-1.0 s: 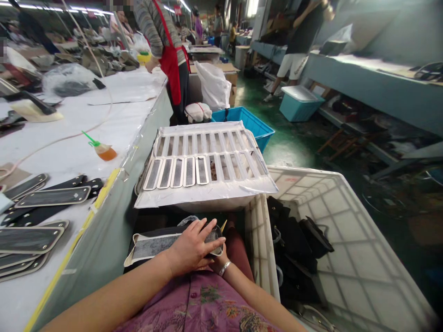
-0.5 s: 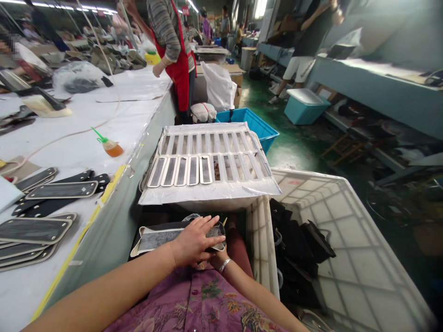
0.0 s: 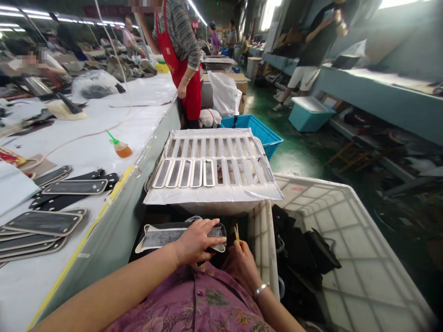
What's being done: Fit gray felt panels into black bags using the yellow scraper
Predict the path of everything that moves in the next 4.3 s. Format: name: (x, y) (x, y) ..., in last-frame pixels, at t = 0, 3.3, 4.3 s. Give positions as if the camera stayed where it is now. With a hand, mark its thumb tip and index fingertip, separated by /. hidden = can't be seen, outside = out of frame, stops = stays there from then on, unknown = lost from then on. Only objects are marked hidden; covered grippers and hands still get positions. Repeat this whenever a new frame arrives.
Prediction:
yellow scraper: hidden (218, 231) (223, 212)
left hand: (211, 255)/(226, 240) (212, 250)/(216, 209) (211, 249)/(214, 226)

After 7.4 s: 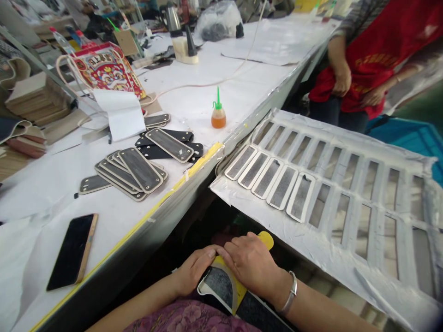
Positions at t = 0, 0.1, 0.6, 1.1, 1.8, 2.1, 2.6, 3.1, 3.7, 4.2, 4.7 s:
black bag with gray felt base: (251, 306) (249, 318) outside outside outside outside outside outside outside outside outside
yellow scraper: (237, 281) (238, 290) outside outside outside outside (169, 319) (184, 319) outside outside outside
left hand: (213, 251)/(227, 256) (212, 250)/(227, 256) (208, 264)/(222, 268) (196, 271)/(215, 257) (178, 260)/(212, 269) (175, 255)/(210, 265) (199, 258)/(219, 260) (212, 262)/(225, 260) (219, 287)/(224, 270) (257, 301)/(237, 279) (182, 269)/(200, 256)
right hand: (220, 251)/(229, 258) (227, 258)/(234, 266) (252, 291)/(262, 311) unknown

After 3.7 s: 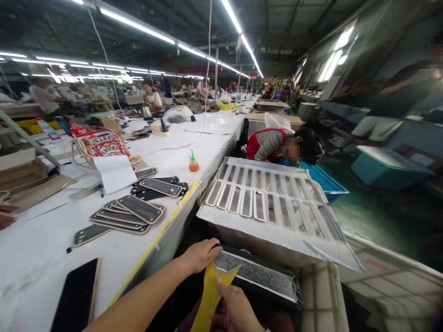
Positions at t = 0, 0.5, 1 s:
yellow scraper: (211, 293) (224, 299) (239, 305)
left hand: (225, 247)/(225, 247) (245, 244)/(234, 251) (200, 249)/(208, 244)

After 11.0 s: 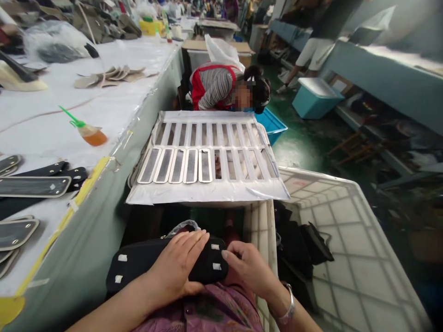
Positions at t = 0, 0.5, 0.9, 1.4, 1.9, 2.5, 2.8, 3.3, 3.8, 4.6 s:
black bag with gray felt base: hidden hidden hidden hidden hidden hidden hidden (139, 298) (134, 301) (124, 305)
black and gray panel with studs: (166, 264) (173, 265) (167, 264) (169, 265) (168, 266) (166, 266) (169, 263) (151, 266) (154, 262) (137, 272)
left hand: (204, 284)/(213, 237) (178, 288)/(184, 240) (211, 286)/(216, 239) (215, 274)/(217, 242) (215, 280)/(218, 241) (208, 296)/(212, 258) (202, 284)/(205, 256) (97, 259)/(87, 274) (107, 260)/(96, 275) (99, 270)/(103, 246)
right hand: (224, 252)/(229, 264) (225, 256)/(230, 270) (225, 256)/(232, 270) (225, 258)/(235, 270) (225, 258)/(235, 269) (220, 253)/(230, 266) (210, 248)/(210, 233) (184, 255)/(180, 236) (126, 284)/(120, 249) (144, 251)/(144, 226)

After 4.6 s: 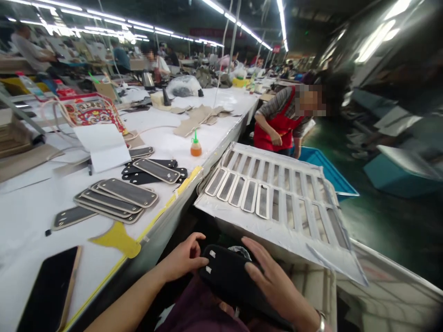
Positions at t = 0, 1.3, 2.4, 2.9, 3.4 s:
black and gray panel with studs: (239, 279) (248, 287) hidden hidden hidden
left hand: (206, 258)/(205, 239) (277, 329)/(281, 281) (231, 265)/(231, 253) unknown
right hand: (251, 264)/(245, 241) (301, 307)/(292, 289) unknown

